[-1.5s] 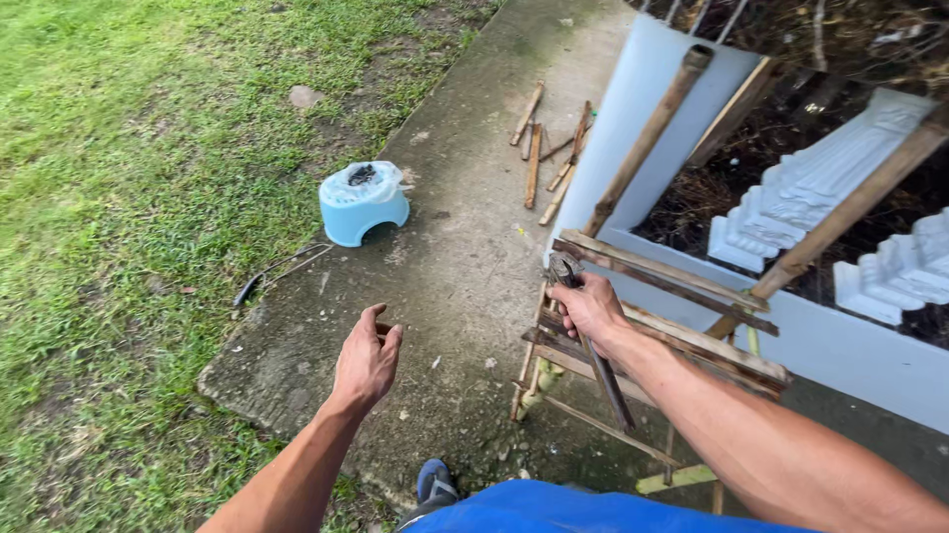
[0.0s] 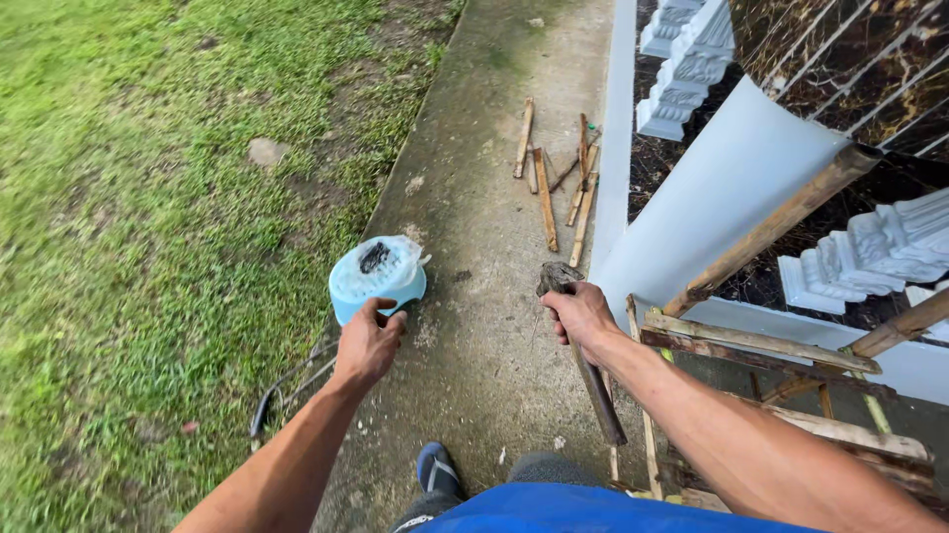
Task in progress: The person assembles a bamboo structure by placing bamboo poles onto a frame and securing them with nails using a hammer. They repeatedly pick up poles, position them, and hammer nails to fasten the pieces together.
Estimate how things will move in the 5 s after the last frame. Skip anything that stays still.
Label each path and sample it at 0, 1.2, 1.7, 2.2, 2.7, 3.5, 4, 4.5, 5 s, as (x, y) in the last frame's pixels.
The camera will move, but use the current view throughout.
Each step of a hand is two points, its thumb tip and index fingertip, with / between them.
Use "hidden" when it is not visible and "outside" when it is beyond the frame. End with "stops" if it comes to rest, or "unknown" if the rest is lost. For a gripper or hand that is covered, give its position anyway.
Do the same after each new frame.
claw hammer with dark handle: (586, 358) (569, 108) (569, 53) (583, 18) (552, 22) (537, 37) (538, 93) (530, 113) (529, 100)
split bamboo slat with reddish-brown end: (546, 200) (546, 200) (546, 200) (546, 200) (546, 200) (546, 200) (572, 180) (559, 184) (579, 126)
left hand: (402, 313)/(394, 308) (480, 81)/(480, 88) outside/(542, 16) outside outside (560, 11)/(556, 19) (566, 85)/(562, 89) (558, 113)/(551, 113) (555, 97)/(555, 100)
right hand: (546, 299)/(553, 307) (545, 68)/(548, 78) (553, 13)/(554, 21) outside (606, 7)/(606, 16) (585, 75)/(586, 83) (567, 164)/(574, 173) (556, 163)/(558, 167) (541, 108)/(549, 113)

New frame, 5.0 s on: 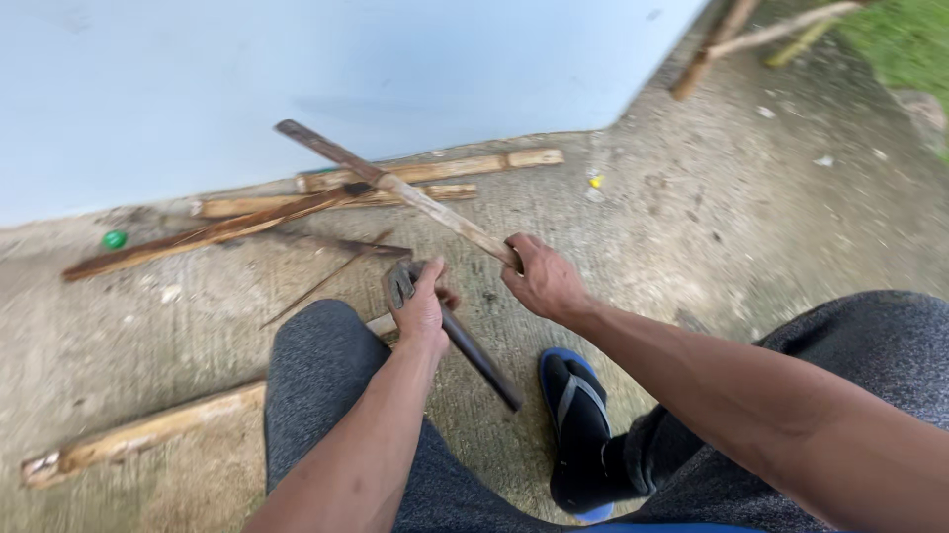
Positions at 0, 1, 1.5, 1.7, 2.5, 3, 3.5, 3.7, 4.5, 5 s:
claw hammer with dark handle: (455, 335) (554, 372) (679, 370) (741, 366) (857, 336) (853, 340) (851, 336) (851, 336) (844, 328) (835, 321)
split bamboo slat with reddish-brown end: (442, 215) (563, 257) (646, 293) (677, 298) (718, 290) (743, 319) (772, 309) stops
small bunch of metal nails: hidden hidden hidden hidden hidden outside outside (947, 372) outside outside
left hand: (441, 259)/(435, 265) (619, 312)/(598, 269) (765, 340)/(751, 283) (835, 339)/(826, 284) (936, 328)/(925, 278) (906, 358)/(909, 297) (933, 358)/(920, 307) (935, 358)/(923, 311) (930, 353)/(919, 310) (921, 347)/(905, 303)
right hand: (508, 268)/(511, 245) (611, 346)/(612, 357) (897, 388)/(895, 390) outside outside/(944, 407) outside outside (942, 381)/(942, 366) outside outside

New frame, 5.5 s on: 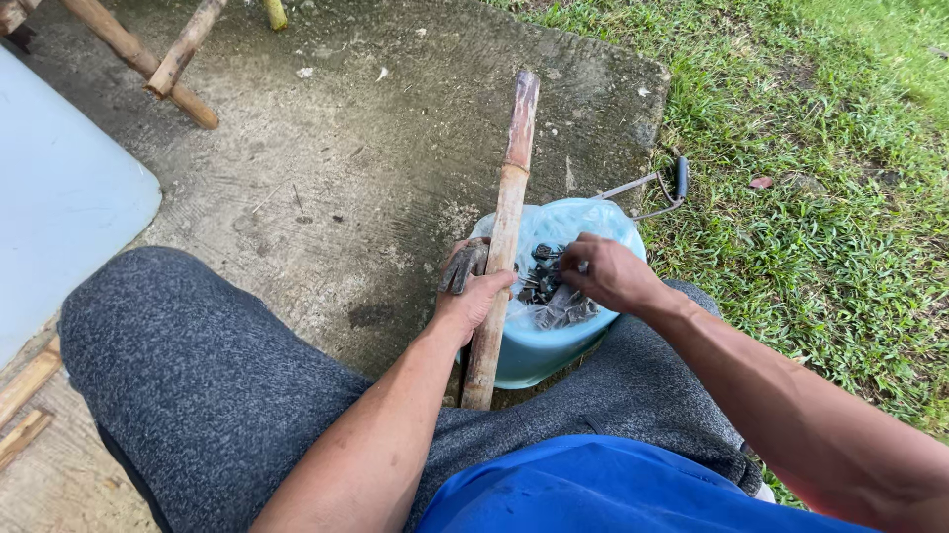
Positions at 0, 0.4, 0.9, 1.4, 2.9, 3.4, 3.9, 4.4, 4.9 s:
claw hammer with dark handle: (461, 303) (462, 307) (458, 315) (455, 315) (452, 310) (379, 350) hidden hidden outside
split bamboo slat with reddish-brown end: (503, 244) (502, 246) (498, 254) (499, 252) (491, 235) (433, 217) hidden hidden outside
small bunch of metal nails: (568, 265) (574, 264) (563, 260) (550, 265) (530, 274) (517, 271) outside hidden outside
left hand: (514, 280)/(490, 250) (514, 279)/(489, 253) (510, 285)/(486, 259) (515, 284)/(500, 273) (509, 263)/(500, 251) (459, 243)/(467, 254) unknown
right hand: (565, 277)/(566, 270) (570, 278)/(567, 263) (570, 264)/(553, 252) (555, 276)/(550, 270) (554, 250)/(545, 256) (528, 251)/(535, 253) outside unknown

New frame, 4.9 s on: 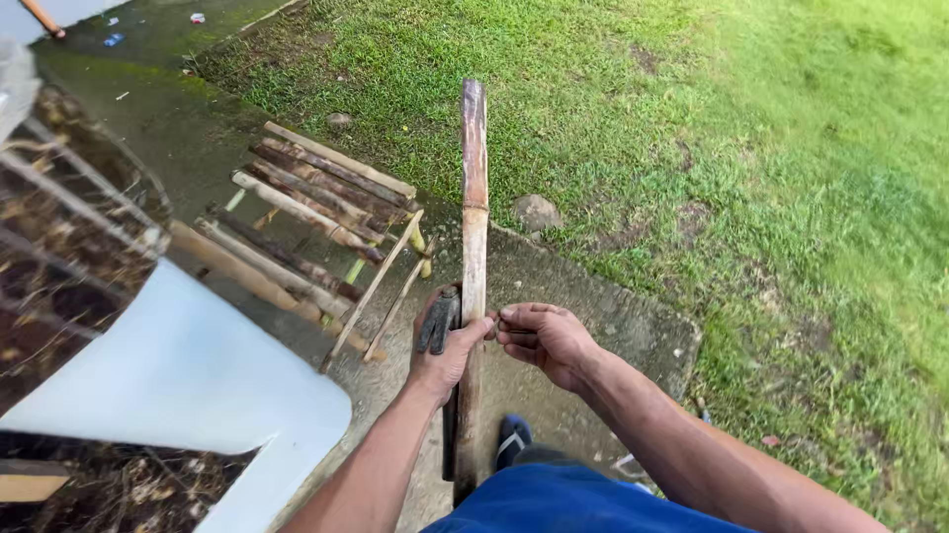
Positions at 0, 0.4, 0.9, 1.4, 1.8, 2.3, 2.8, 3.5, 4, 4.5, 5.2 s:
claw hammer with dark handle: (448, 382) (491, 216) (476, 126) (454, 116) (480, 133) (471, 142) (473, 134) (448, 143) (431, 123) (438, 113) (453, 90)
split bamboo slat with reddish-brown end: (473, 289) (503, 153) (475, 77) (444, 72) (453, 93) (433, 103) (435, 93) (410, 78) (387, 71) (393, 73) (399, 55)
small bunch of metal nails: (498, 318) (523, 174) (490, 85) (455, 79) (459, 89) (444, 90) hidden hidden hidden hidden hidden
left hand: (489, 318)/(474, 287) (519, 163)/(500, 156) (490, 82)/(469, 69) (460, 72)/(439, 67) (467, 84)/(430, 96) (448, 88)/(414, 113) (457, 84)/(429, 87) (428, 100)/(398, 101) (416, 84)/(390, 74) (419, 77)/(392, 68) (430, 56)/(402, 55)
right hand: (511, 312)/(503, 314) (532, 166)/(527, 171) (490, 81)/(489, 85) (454, 75)/(451, 80) (457, 86)/(454, 92) (441, 81)/(443, 91) (452, 114)/(443, 134) (418, 94)/(428, 96) (408, 80)/(412, 90) (410, 73)/(412, 85) (412, 61)/(420, 66)

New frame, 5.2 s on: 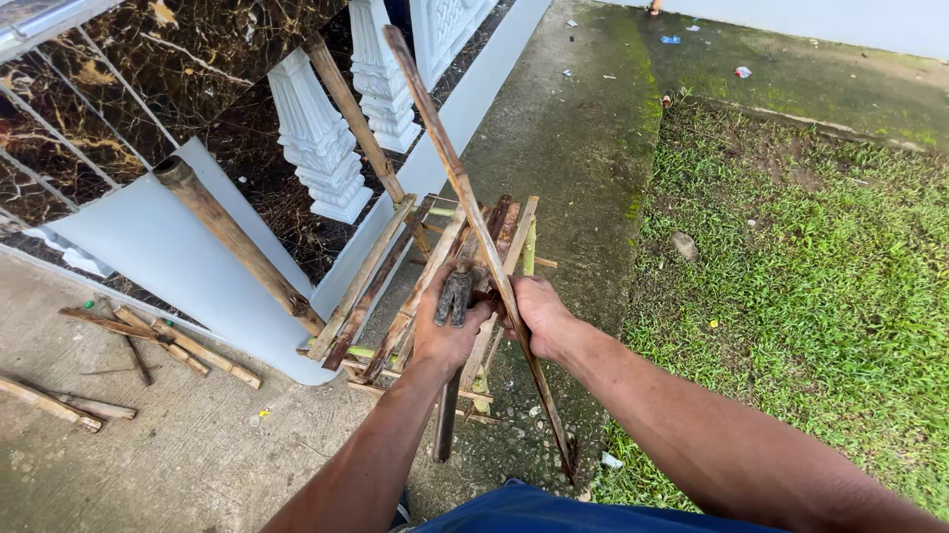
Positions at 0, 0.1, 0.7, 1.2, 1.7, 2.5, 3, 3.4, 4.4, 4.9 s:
claw hammer with dark handle: (451, 366) (453, 362) (472, 336) (492, 324) (504, 316) (468, 323) (438, 343) (418, 324) (368, 304) (352, 314)
split bamboo slat with reddish-brown end: (492, 259) (501, 259) (521, 266) (540, 262) (559, 255) (583, 253) (539, 255) (492, 235) (424, 220) (386, 249)
left hand: (490, 305)/(471, 266) (494, 304)/(473, 263) (512, 313)/(499, 266) (516, 310)/(520, 277) (531, 298)/(537, 271) (539, 316)/(556, 295) (495, 329)/(518, 300) (441, 320)/(447, 285) (381, 304)/(365, 282) (361, 314)/(348, 289)
right hand: (501, 279)/(496, 293) (504, 276)/(500, 295) (526, 269)/(509, 288) (549, 255)/(522, 295) (566, 249)/(538, 292) (576, 260)/(559, 293) (548, 266)/(527, 296) (520, 230)/(490, 261) (427, 244)/(432, 247) (400, 273)/(400, 276)

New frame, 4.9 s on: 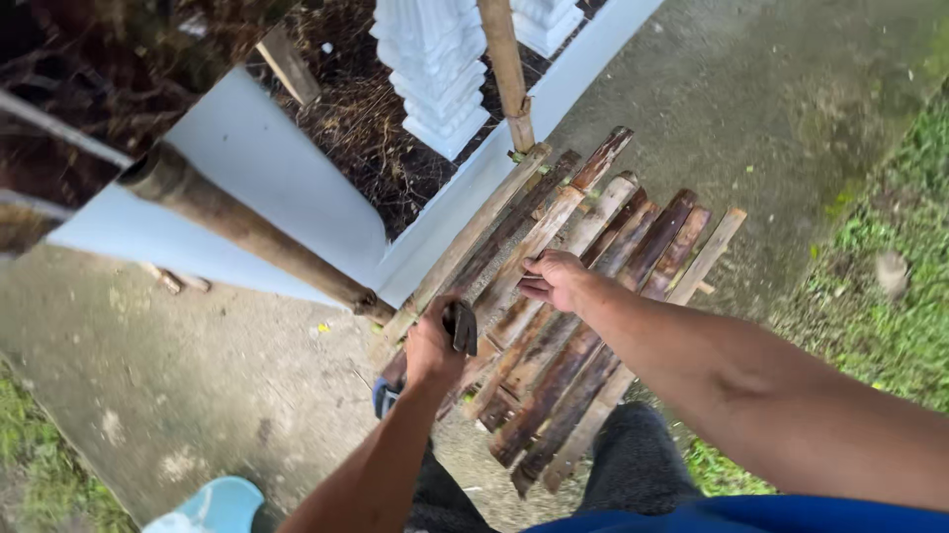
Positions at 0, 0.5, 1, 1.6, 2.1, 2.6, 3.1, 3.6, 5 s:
claw hammer with dark handle: (452, 332) (454, 314) (458, 317) (458, 321) (457, 325) (480, 376) (520, 406) outside (841, 328)
small bunch of metal nails: hidden hidden hidden hidden hidden hidden (562, 382) (544, 431) (861, 193)
left hand: (464, 335)/(457, 294) (464, 320)/(460, 283) (470, 325)/(465, 290) (468, 325)/(464, 292) (467, 334)/(464, 300) (495, 376)/(486, 343) (555, 395)/(530, 346) (535, 477)/(491, 410) (897, 203)/(830, 164)
right hand: (526, 260)/(525, 261) (532, 275)/(528, 278) (533, 277)/(529, 280) (545, 275)/(589, 263) (555, 268)/(586, 255) (568, 325)/(571, 321) (574, 366)/(556, 369) (562, 422)/(547, 411) (889, 147)/(879, 162)

